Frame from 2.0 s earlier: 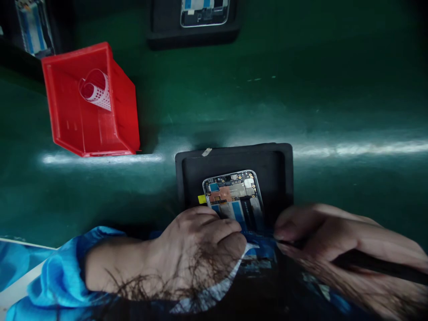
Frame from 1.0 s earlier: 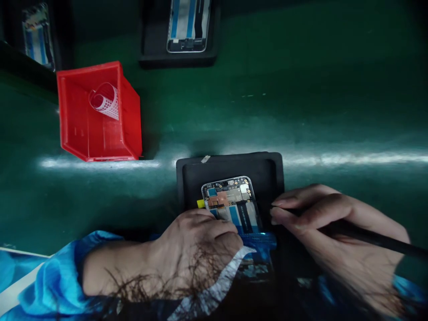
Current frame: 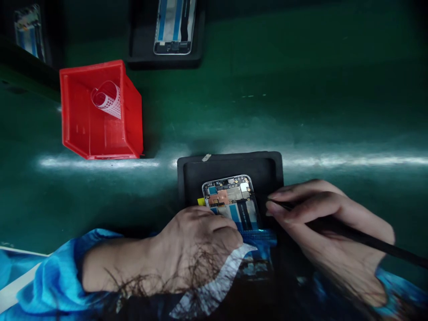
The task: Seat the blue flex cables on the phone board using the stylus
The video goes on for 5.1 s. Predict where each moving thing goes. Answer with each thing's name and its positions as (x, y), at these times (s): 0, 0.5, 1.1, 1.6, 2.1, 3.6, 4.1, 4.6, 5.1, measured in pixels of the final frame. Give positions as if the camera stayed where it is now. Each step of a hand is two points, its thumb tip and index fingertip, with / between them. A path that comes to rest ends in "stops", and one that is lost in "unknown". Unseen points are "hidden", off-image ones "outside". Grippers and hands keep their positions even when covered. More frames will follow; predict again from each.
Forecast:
black stylus: (354, 235) (358, 296) (369, 306) (375, 275) (339, 203) (331, 212) stops
left hand: (233, 248)/(238, 250) (233, 242)/(233, 246) (237, 242)/(240, 247) (235, 244)/(235, 245) (232, 243)/(232, 248) (231, 242)/(231, 245) unknown
right hand: (270, 210)/(289, 226) (290, 271)/(307, 295) (299, 275)/(309, 297) (282, 239)/(308, 255) (259, 190)/(276, 199) (255, 193)/(268, 202) stops

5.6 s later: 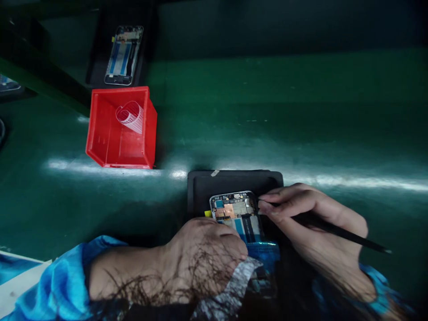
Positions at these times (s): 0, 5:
black stylus: (329, 227) outside
blue film sheet: (263, 252) (252, 263)
right hand: (262, 208)/(276, 220) outside

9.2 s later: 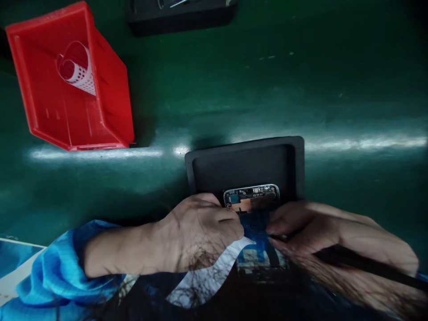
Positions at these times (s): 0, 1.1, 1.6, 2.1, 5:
black stylus: (361, 262) (366, 261) (393, 239) (410, 257) hidden
left hand: (231, 231)/(238, 243) (231, 230)/(240, 241) (231, 231)/(233, 237) (234, 232)/(233, 237) (226, 217)/(218, 216)
right hand: (289, 239)/(299, 264) (290, 240)/(307, 266) (299, 224)/(336, 239) (302, 218)/(333, 235) unknown

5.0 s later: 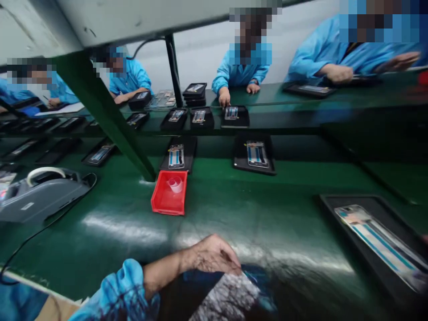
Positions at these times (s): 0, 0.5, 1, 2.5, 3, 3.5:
black stylus: hidden hidden hidden (301, 281) (299, 268) (294, 263)
blue film sheet: (256, 278) (271, 289) (265, 286) (261, 284) (266, 288) (267, 291)
black tray with open phone: hidden (261, 258) (249, 262) stops
left hand: (241, 266)/(236, 270) (254, 286)/(251, 293) (250, 282)/(249, 295) (247, 276)/(248, 295) (246, 281)/(250, 297) (246, 294)/(248, 298)

